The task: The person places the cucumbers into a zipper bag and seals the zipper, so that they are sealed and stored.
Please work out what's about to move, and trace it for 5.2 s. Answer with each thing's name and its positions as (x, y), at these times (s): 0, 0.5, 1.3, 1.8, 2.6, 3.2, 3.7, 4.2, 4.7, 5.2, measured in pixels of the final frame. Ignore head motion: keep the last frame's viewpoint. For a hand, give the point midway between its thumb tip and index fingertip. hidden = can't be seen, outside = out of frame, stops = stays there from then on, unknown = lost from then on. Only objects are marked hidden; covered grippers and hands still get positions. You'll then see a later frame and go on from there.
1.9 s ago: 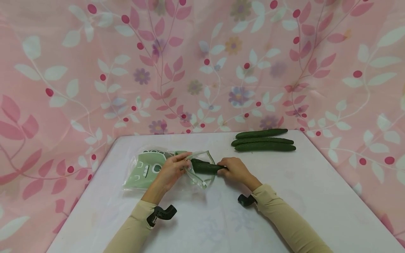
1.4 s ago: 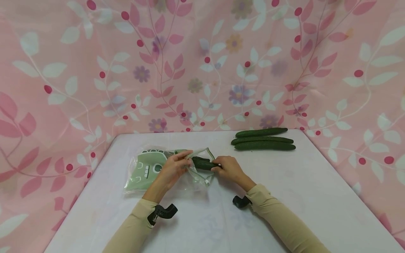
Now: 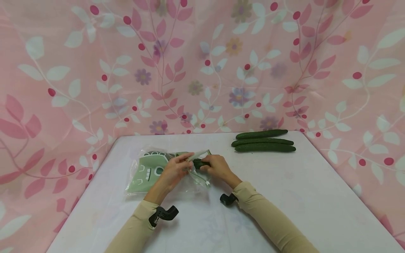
right hand: (199, 167) (197, 167) (205, 167) (211, 171) (243, 146) (272, 134) (278, 139) (277, 140) (278, 140) (279, 136)

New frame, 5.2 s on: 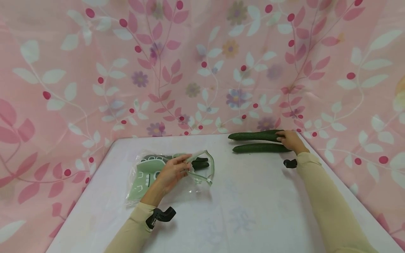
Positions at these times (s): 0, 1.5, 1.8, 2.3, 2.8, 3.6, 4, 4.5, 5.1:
green cucumber: (258, 136) (258, 141) (256, 142) (249, 145) (245, 151) (228, 160) (224, 162) (219, 163) (211, 164)
right hand: (276, 137) (277, 145) (276, 146) (272, 150) (267, 155) (252, 160) (244, 162) (239, 163) (229, 165)

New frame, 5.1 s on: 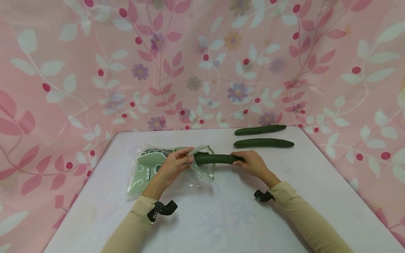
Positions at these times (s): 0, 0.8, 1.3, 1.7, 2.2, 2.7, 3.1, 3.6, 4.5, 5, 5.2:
green cucumber: (212, 159) (198, 161) (195, 165) (200, 167) (200, 168) (198, 165) (195, 164) (188, 164) (182, 165) stops
right hand: (230, 160) (216, 163) (214, 166) (218, 167) (222, 169) (219, 166) (215, 164) (208, 163) (201, 165) (201, 166) (206, 165)

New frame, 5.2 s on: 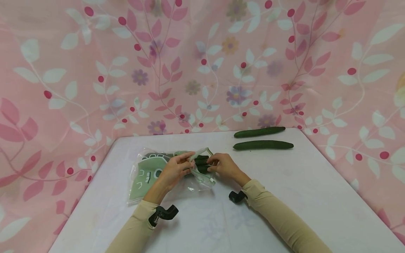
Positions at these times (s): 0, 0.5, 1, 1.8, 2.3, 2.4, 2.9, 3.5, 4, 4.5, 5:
right hand: (206, 168) (206, 169) (207, 169) (206, 169) (206, 169) (206, 169) (206, 168) (207, 169) (207, 170) (211, 164) (232, 143)

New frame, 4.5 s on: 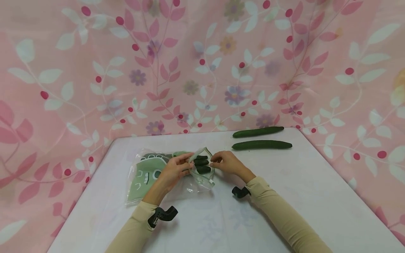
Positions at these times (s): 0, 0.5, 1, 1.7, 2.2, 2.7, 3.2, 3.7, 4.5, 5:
green cucumber: (258, 131) (258, 131) (258, 132) (258, 132) (260, 134) (263, 137) stops
right hand: (209, 164) (230, 143) (252, 129) (260, 131) (263, 132) (272, 134) (276, 135) (277, 136) (279, 143) (279, 146)

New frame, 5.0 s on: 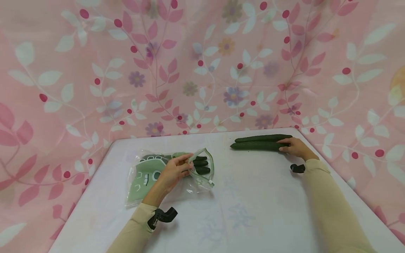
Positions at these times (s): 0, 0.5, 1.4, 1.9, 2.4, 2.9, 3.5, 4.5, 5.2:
green cucumber: (260, 145) (260, 145) (251, 143) (247, 146) (241, 151) (234, 154) (225, 158) (205, 165) (196, 168)
right hand: (278, 146) (279, 146) (271, 145) (266, 148) (261, 151) (255, 153) (244, 158) (222, 165) (212, 168)

